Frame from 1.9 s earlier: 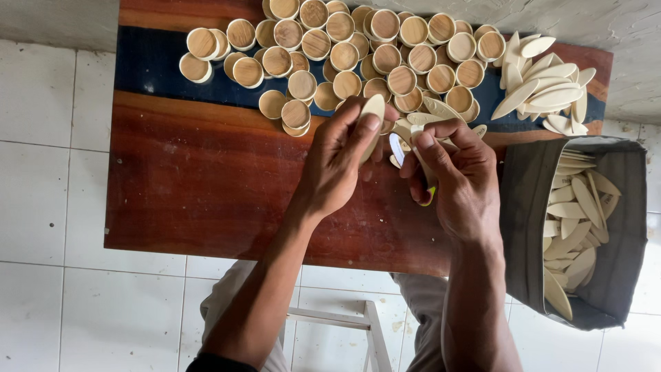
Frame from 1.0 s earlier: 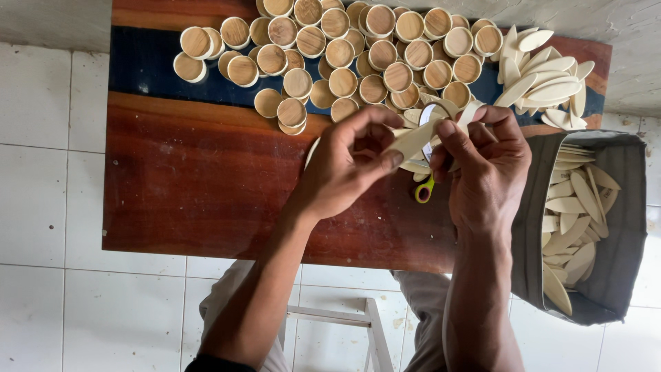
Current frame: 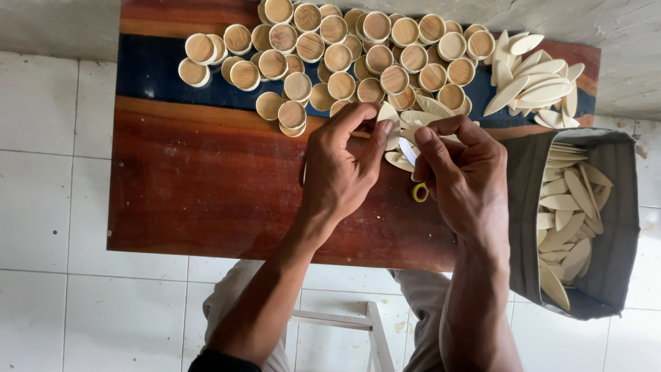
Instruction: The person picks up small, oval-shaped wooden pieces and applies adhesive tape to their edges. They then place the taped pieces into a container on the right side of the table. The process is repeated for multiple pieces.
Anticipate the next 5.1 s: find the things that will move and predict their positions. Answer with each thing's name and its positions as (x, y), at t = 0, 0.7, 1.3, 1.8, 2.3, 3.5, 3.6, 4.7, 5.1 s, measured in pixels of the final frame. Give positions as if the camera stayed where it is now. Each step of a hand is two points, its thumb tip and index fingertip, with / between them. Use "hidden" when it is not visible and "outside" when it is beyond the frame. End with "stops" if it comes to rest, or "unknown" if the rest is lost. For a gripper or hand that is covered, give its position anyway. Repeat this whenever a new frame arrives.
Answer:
oval wooden piece: (386, 126) (404, 144) (442, 133) (475, 172) (490, 175) (495, 163) (495, 162) (501, 165) (496, 162)
roll of masking tape: (415, 154) (457, 152) (494, 164) (498, 224) (511, 216) (543, 170) (543, 170) (543, 170) (537, 179)
left hand: (390, 121)/(390, 116) (393, 131)/(401, 116) (419, 136)/(431, 108) (457, 183)/(469, 160) (470, 195)/(494, 165) (465, 178)/(489, 148) (464, 178)/(487, 147) (463, 188)/(494, 158) (453, 169)/(465, 151)
right hand: (422, 130)/(419, 145) (425, 138)/(420, 154) (480, 140)/(465, 156) (487, 182)/(474, 198) (502, 178)/(499, 206) (488, 174)/(497, 203) (488, 173)/(496, 204) (494, 180)/(494, 200) (478, 188)/(483, 204)

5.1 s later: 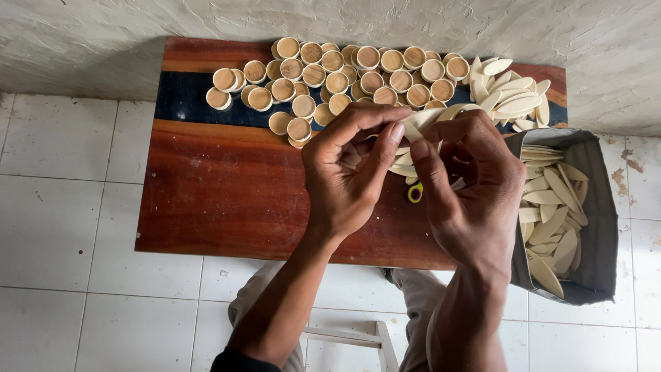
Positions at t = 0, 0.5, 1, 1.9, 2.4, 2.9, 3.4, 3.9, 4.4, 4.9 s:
oval wooden piece: (426, 120) (434, 113) (422, 122) (373, 143) (391, 135) (410, 110) (395, 113) (404, 149) (385, 136) (378, 134)
roll of masking tape: (454, 129) hidden hidden (450, 150) (435, 134) (468, 119) (468, 125) (441, 111) (407, 136) (391, 159)
left hand: (397, 126)/(405, 115) (397, 127)/(407, 114) (398, 127)/(407, 113) (372, 110)/(386, 99) (406, 129)/(406, 110) (391, 134)/(387, 104) (371, 111)/(363, 97) (410, 153)/(404, 150) (387, 123)/(394, 122) (375, 136)/(383, 120)
right hand: (416, 138)/(425, 155) (421, 136)/(425, 141) (414, 140)/(418, 156) (435, 135)/(446, 150) (406, 132)/(432, 130) (458, 102)/(492, 102) (444, 120)/(473, 126) (424, 100)/(435, 110) (399, 129)/(393, 142) (381, 138)/(376, 148)

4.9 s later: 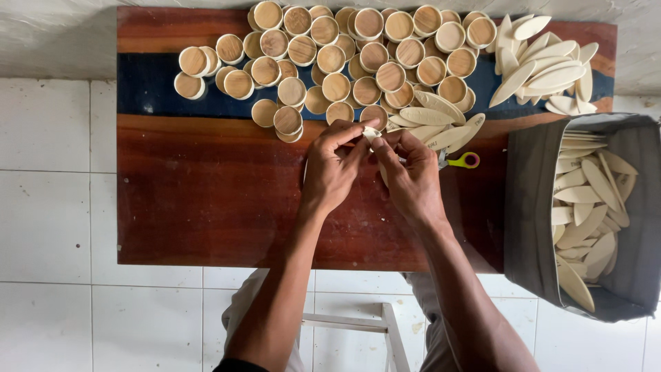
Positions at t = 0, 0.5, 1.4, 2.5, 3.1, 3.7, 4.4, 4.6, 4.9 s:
roll of masking tape: (388, 167) (385, 171) (399, 153) stops
left hand: (369, 139)/(379, 120) (363, 143)/(374, 125) (363, 150)/(370, 131) (357, 149)/(363, 132) (357, 150)/(361, 132) (362, 151)/(366, 136) (366, 155)/(367, 137) stops
right hand: (376, 142)/(371, 153) (373, 150)/(369, 160) (372, 149)/(371, 155) (367, 153)/(370, 158) stops

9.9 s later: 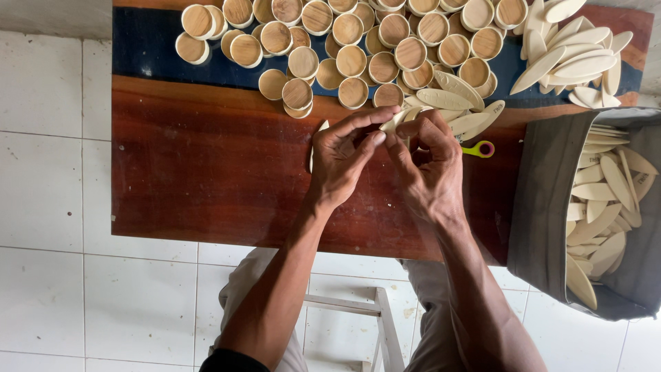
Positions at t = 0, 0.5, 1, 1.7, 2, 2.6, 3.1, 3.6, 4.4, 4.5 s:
oval wooden piece: (395, 121) (394, 121) (397, 119) (416, 112) (418, 112) (420, 113) (420, 113) (421, 117) (402, 117) (392, 113)
roll of masking tape: (420, 129) (420, 130) (422, 128) (441, 134) (443, 133) (444, 135) (446, 135) (449, 136) (429, 137) (409, 139)
left hand: (386, 131)/(393, 111) (388, 131)/(392, 112) (389, 128)/(392, 113) (390, 130)/(378, 109) (391, 130)/(381, 112) (392, 132)/(382, 114) (391, 133)/(379, 117) (359, 129)/(382, 114) (382, 124)/(372, 116) (368, 122)/(363, 117)
right hand: (388, 132)/(395, 139) (390, 136)/(393, 142) (387, 136)/(392, 141) (393, 128)/(400, 134) (395, 127)/(401, 135) (398, 128)/(401, 137) (394, 129)/(401, 141) (404, 131)/(406, 139) (384, 143)/(394, 130) (381, 145)/(394, 117)

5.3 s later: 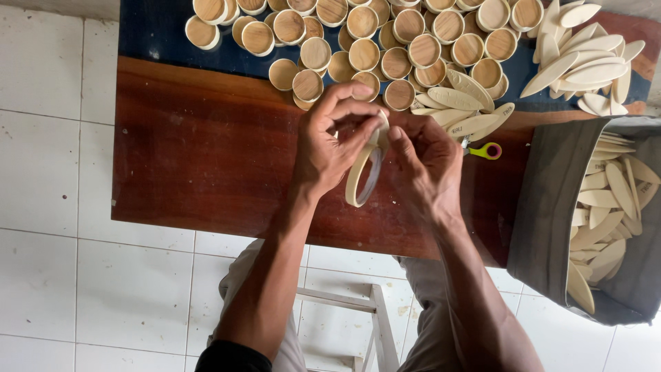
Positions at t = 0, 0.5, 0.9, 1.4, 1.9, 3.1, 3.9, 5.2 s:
oval wooden piece: (381, 132) (383, 158) (408, 131) (407, 129) (416, 129) (422, 129) (409, 129) (443, 129)
roll of masking tape: (364, 175) (353, 185) (369, 146) (374, 148) (366, 142) (375, 140) hidden hidden
left hand: (382, 119)/(374, 90) (391, 143)/(379, 94) (393, 132)/(390, 139) (391, 134)/(399, 145) (392, 145)/(388, 161) (406, 135)/(402, 144) (393, 126)/(376, 152) (419, 128)/(405, 145)
right hand: (393, 128)/(391, 129) (391, 138)/(387, 147) (432, 118)/(424, 122) (436, 119)/(429, 118) (446, 122)/(443, 118) (447, 129)/(446, 127) (427, 130)/(423, 130) (455, 134)/(444, 130)

